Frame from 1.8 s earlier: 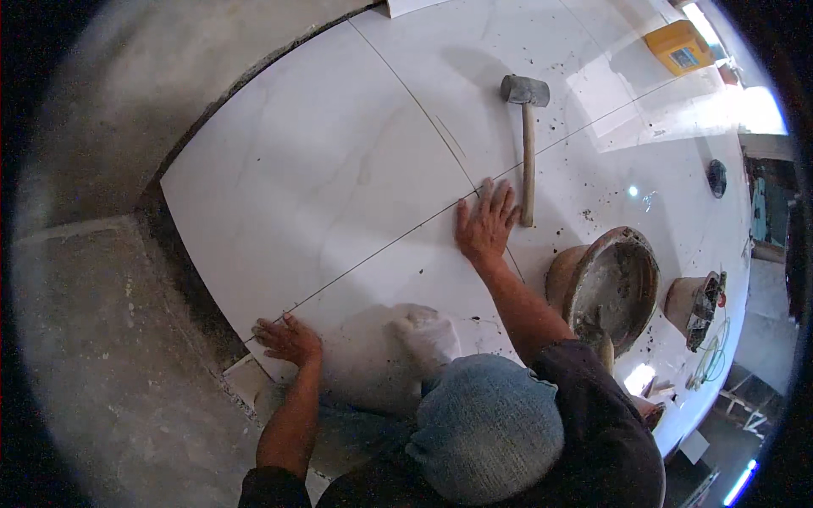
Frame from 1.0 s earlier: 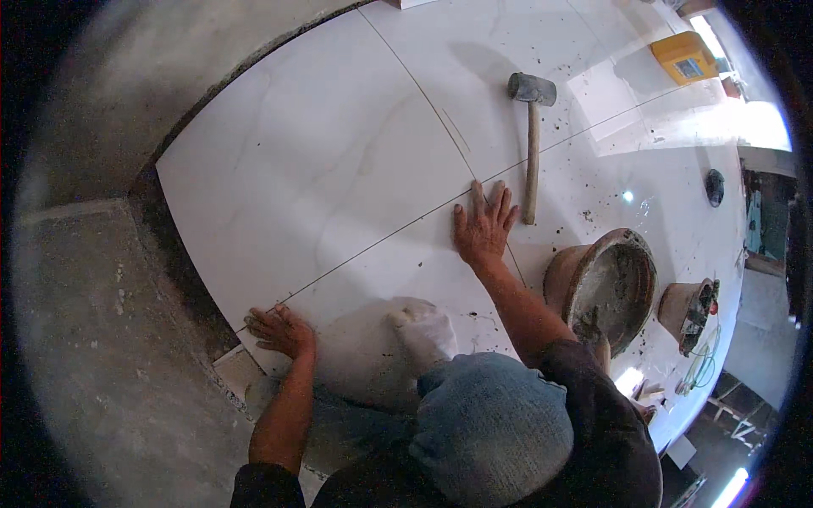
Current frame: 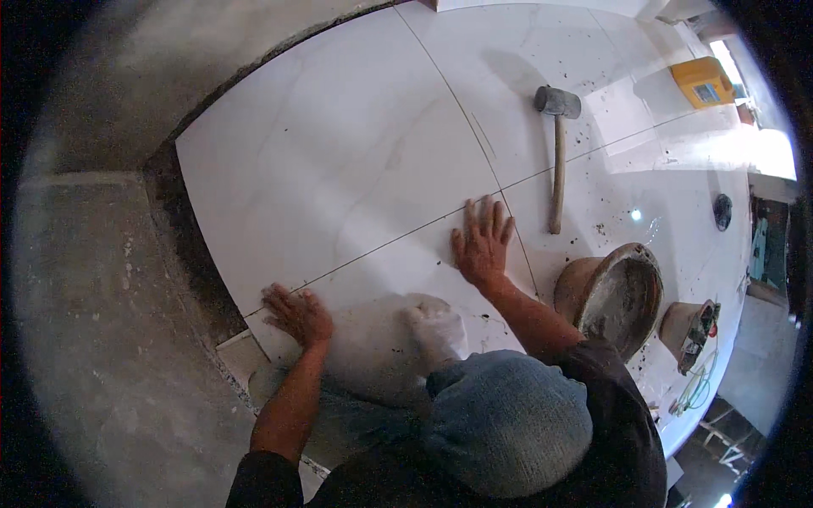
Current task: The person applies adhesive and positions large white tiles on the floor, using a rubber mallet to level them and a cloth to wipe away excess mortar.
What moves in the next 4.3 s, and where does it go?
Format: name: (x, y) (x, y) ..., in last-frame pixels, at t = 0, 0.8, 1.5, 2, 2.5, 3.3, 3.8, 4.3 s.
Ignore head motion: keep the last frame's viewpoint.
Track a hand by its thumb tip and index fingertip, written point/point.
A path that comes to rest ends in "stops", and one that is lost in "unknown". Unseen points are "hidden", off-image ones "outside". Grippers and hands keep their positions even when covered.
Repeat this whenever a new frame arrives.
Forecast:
rubber mallet with wooden handle: (559, 147) (559, 147) (559, 147) (559, 147) (559, 147) (514, 94) (307, 80) (317, 88)
left hand: (306, 292)/(272, 289) (450, 342)/(442, 312) (412, 321)/(408, 289) (221, 231)/(200, 233) (258, 207)/(229, 198) (315, 93)/(302, 66) (297, 115)/(272, 97) (297, 113)/(272, 100)
right hand: (457, 233)/(472, 201) (478, 202)/(506, 179) (438, 143)/(460, 111) (386, 58)/(404, 31) (377, 47)/(395, 20) (501, 109)/(512, 121) (314, 104)/(331, 100) (325, 103)/(346, 103)

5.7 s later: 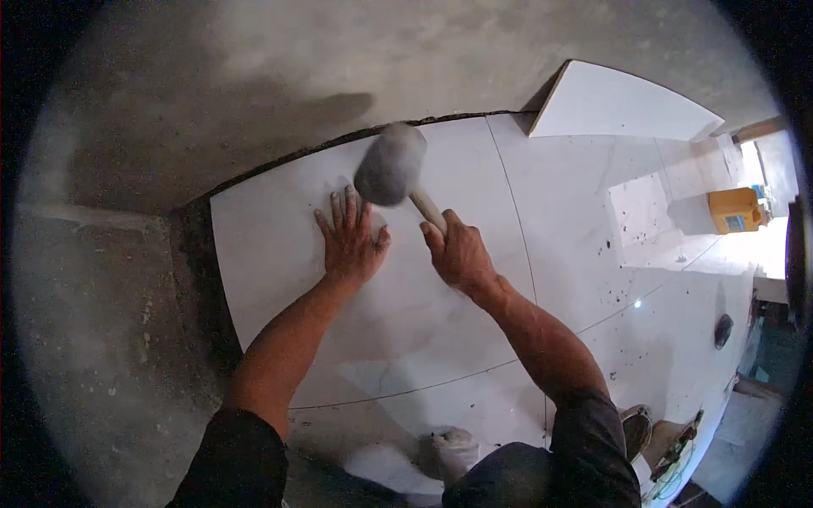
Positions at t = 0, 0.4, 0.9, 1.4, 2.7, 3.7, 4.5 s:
rubber mallet with wooden handle: (420, 199) (579, 220) (582, 242) stops
dark cloth with teal patches: hidden hidden hidden hidden hidden (281, 402) (334, 469)
left hand: (385, 232)/(365, 198) (407, 248)/(389, 207) (405, 252)/(388, 212) (394, 244)/(381, 203) (355, 389)/(318, 382) (324, 370)/(298, 362) (358, 474)/(330, 466)
right hand: (426, 226)/(448, 234) (567, 246)/(575, 249) (456, 158)/(484, 128) (474, 183)/(495, 153) (439, 350)/(453, 314) (470, 390)/(470, 364) (467, 392)/(465, 366)

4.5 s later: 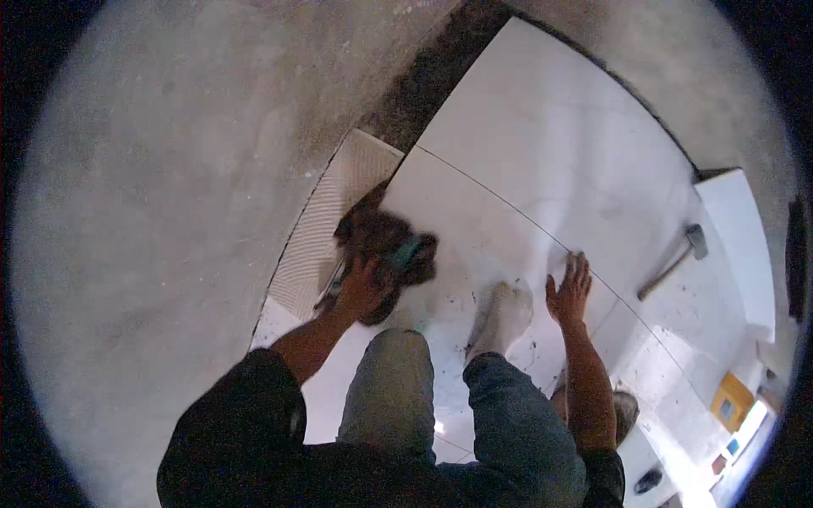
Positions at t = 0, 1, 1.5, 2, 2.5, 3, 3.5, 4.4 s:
dark cloth with teal patches: (381, 251) hidden hidden hidden (305, 415) (305, 415) (305, 415) hidden
long narrow white tile: (744, 248) (744, 248) (744, 243) (744, 234) (741, 283) (689, 353) (406, 365) (381, 172)
left hand: (393, 276)/(378, 248) (341, 346)/(337, 341) (330, 362)/(333, 364) (363, 362)/(359, 352) (363, 352)/(350, 337) unknown
right hand: (550, 279)/(571, 255) (657, 390)/(642, 387) (732, 202)/(747, 188) (737, 198)/(749, 185) (743, 282)/(748, 272) (579, 360)/(577, 330) (290, 433)/(291, 418) (594, 263)/(591, 261)

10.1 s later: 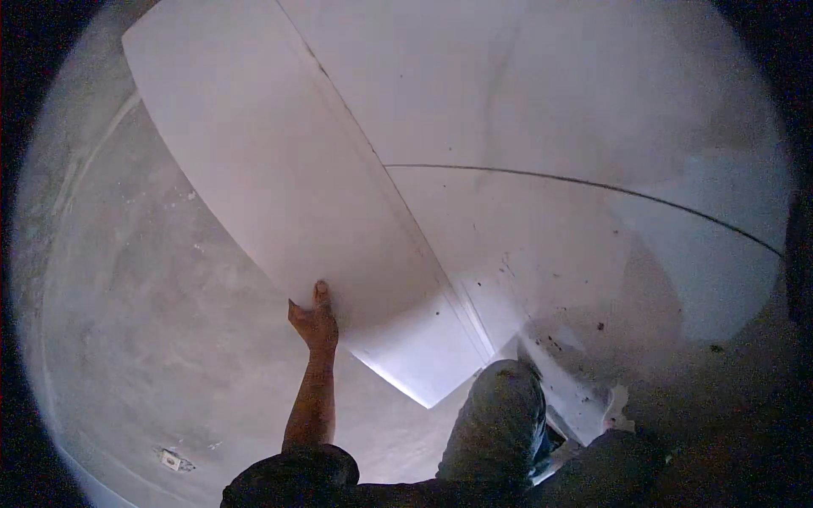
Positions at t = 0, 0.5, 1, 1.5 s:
long narrow white tile: (299, 203) (307, 212) (301, 188) (328, 177)
left hand: (323, 281)/(308, 282) (321, 278)/(307, 278) (330, 283)/(309, 287) (352, 270)/(349, 256)

